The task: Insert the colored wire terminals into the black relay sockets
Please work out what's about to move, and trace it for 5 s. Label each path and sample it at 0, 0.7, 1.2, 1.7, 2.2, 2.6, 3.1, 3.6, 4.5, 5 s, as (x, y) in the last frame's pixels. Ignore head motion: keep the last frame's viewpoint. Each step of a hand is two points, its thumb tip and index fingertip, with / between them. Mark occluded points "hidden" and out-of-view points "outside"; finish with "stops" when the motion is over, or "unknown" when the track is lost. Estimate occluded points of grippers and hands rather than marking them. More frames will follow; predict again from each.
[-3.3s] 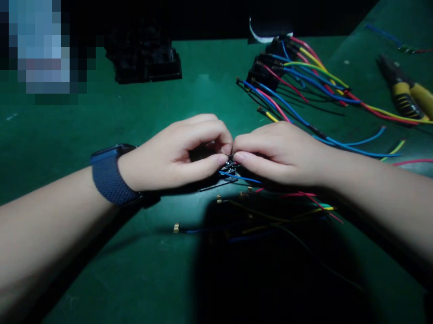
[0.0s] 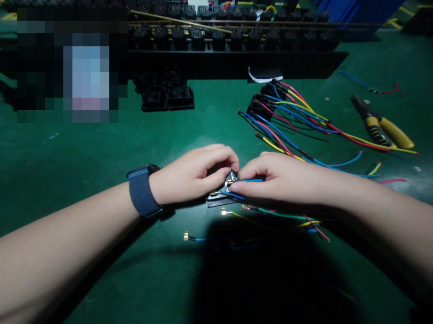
black relay socket: (222, 190) (226, 184) stops
left hand: (233, 173)/(237, 175) (237, 190)/(242, 171) stops
right hand: (231, 189)/(255, 199) (242, 187)/(256, 196) (245, 196)/(254, 197) (251, 198)/(257, 195) (250, 196)/(256, 195) (249, 195)/(255, 195) stops

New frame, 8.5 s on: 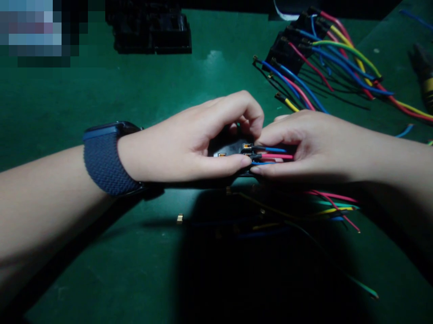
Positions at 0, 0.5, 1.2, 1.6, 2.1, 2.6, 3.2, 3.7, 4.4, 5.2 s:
black relay socket: (235, 152) (234, 152) (235, 151) (234, 151) (234, 153) (234, 158) (234, 159) stops
left hand: (254, 165)/(260, 139) (256, 166)/(260, 141) (251, 166)/(259, 139) (254, 168)/(260, 141) (255, 167)/(261, 140) (251, 196)/(265, 148) (250, 195)/(264, 149) (246, 189)/(262, 145) (247, 189)/(265, 149) (253, 192)/(260, 149)
right hand: (252, 173)/(270, 170) (253, 173)/(265, 172) (251, 169)/(278, 172) (252, 170)/(277, 172) (262, 173)/(273, 174) (264, 172)/(271, 174) (263, 173)/(266, 175) (259, 173)/(267, 175) (260, 175)/(269, 175) (267, 180)/(278, 174)

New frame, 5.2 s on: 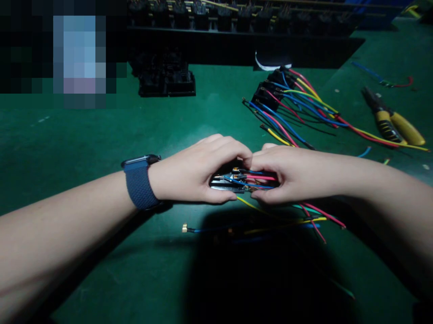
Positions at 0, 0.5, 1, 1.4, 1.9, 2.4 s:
black relay socket: (227, 179) (227, 177) (227, 174) (223, 171) stops
bunch of blue and red terminal wires: (260, 178) (260, 177) (260, 172) (257, 166) stops
left hand: (243, 203)/(248, 170) (244, 203)/(249, 168) (239, 191)/(253, 158) (234, 182)/(246, 147) (235, 181)/(244, 154) (236, 182)/(244, 159)
right hand: (255, 194)/(263, 189) (259, 189)/(263, 189) (263, 181)/(268, 178) (259, 179)/(261, 167) (261, 190)/(250, 178) (257, 185)/(252, 175)

